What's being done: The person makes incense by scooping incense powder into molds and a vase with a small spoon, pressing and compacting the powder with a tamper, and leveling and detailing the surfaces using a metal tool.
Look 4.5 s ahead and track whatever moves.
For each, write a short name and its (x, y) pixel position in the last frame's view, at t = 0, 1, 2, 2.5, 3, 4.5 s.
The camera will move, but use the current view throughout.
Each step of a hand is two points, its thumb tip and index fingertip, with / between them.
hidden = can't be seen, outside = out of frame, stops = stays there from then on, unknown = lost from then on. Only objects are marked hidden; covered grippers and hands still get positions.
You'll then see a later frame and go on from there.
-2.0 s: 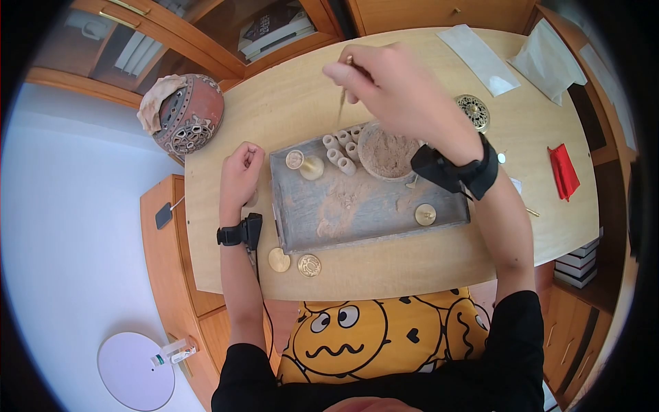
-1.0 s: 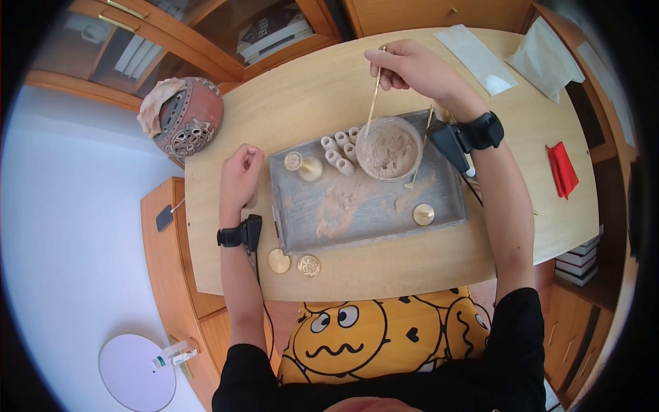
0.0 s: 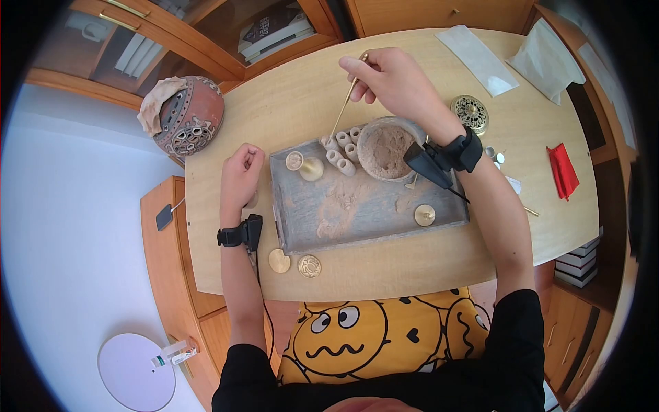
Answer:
long-handled brass incense spoon: (347, 98) (382, 115) (346, 102) (332, 115) (373, 108) (337, 104)
right hand: (343, 64)/(356, 83) (364, 81)/(384, 100) (338, 68)/(351, 89) (316, 98)/(342, 97) (354, 82)/(379, 92) (327, 82)/(344, 92)

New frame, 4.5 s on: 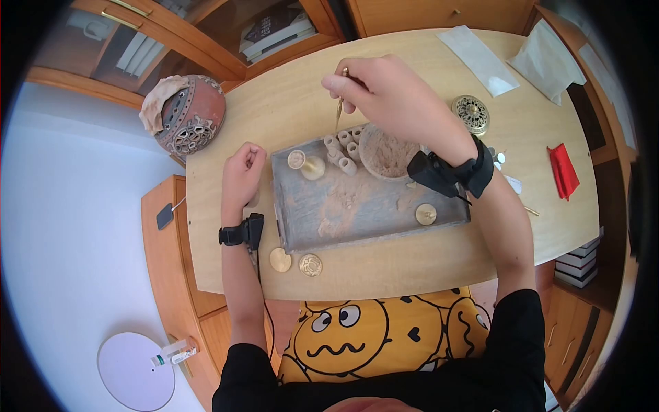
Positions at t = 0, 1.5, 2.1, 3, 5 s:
long-handled brass incense spoon: (340, 103) (385, 96) (363, 98) (388, 100) (348, 98)
right hand: (329, 81)/(346, 91) (375, 53)/(386, 78) (356, 58)/(370, 80) (371, 69)/(394, 81) (331, 77)/(357, 86)

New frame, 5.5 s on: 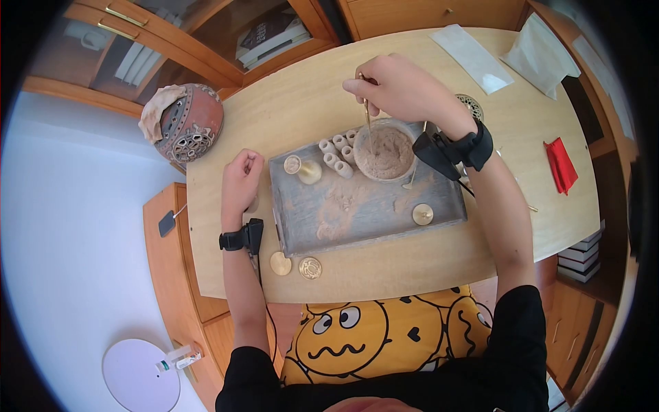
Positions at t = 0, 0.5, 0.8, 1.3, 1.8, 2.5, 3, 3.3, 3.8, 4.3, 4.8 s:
long-handled brass incense spoon: (367, 111) (375, 100) (351, 98) (341, 104) (331, 112) (377, 113) (365, 92) (347, 98) (337, 102) (369, 101) (396, 117)
right hand: (349, 80)/(372, 93) (360, 64)/(372, 85) (345, 58)/(357, 83) (328, 75)/(348, 95) (314, 97)/(340, 99) (356, 86)/(379, 100) (356, 57)/(369, 80) (343, 59)/(356, 81) (332, 72)/(344, 88) (348, 87)/(369, 88) (392, 105)/(394, 114)

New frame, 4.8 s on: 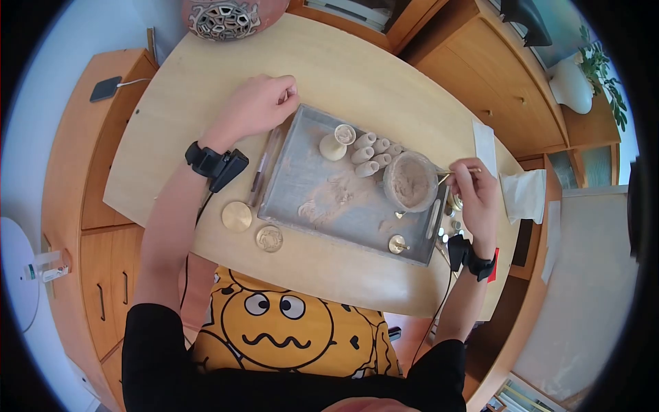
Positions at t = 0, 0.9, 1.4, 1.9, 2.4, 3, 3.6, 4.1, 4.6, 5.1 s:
long-handled brass incense spoon: (451, 174) (456, 188) (436, 149) (422, 136) (463, 187) (448, 201) (440, 179) (425, 172) (454, 202) (447, 198)
right hand: (458, 166)/(450, 170) (489, 189)/(474, 189) (476, 145)/(459, 148) (456, 123)/(445, 132) (496, 183)/(482, 187) (481, 203)/(465, 204) (478, 179)/(460, 180) (457, 165)/(446, 169) (483, 195)/(470, 202) (485, 197)/(468, 201)

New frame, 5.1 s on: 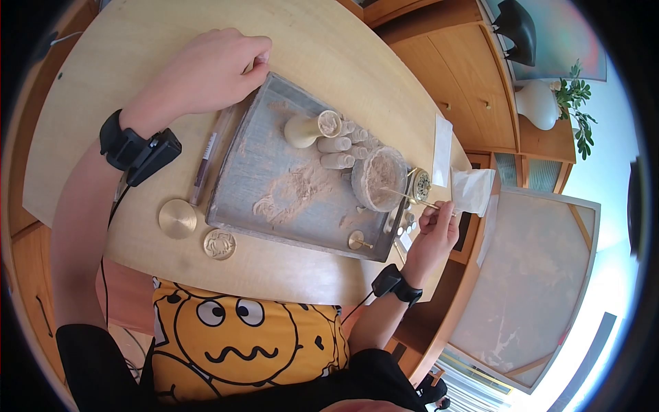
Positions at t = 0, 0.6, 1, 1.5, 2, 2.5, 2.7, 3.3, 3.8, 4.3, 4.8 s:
long-handled brass incense spoon: (412, 199) (419, 176) (417, 170) (429, 194) (411, 193) (420, 168) (422, 163) (439, 166) (414, 195) (420, 184) (421, 154)
right hand: (452, 204)/(434, 205) (465, 183)/(444, 183) (460, 170)/(442, 173) (466, 192)/(449, 194) (446, 194)/(427, 193) (466, 180)/(447, 177) (467, 171)/(446, 171) (478, 168)/(461, 172) (444, 193)/(427, 195) (456, 188)/(438, 187) (463, 159)/(443, 160)

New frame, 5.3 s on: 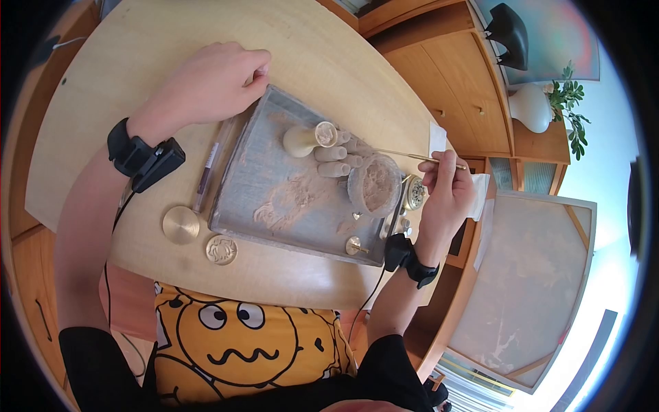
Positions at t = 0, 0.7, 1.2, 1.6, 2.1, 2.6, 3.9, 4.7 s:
long-handled brass incense spoon: (414, 157) (409, 195) (410, 195) (413, 178) (403, 165) (411, 167) (410, 190) (408, 180)
right hand: (450, 152)/(432, 157) (439, 195)/(424, 197) (441, 198)/(424, 197) (453, 182)/(434, 181) (444, 160)/(423, 165) (446, 163)/(429, 167) (451, 195)/(432, 193) (444, 173)/(426, 179)

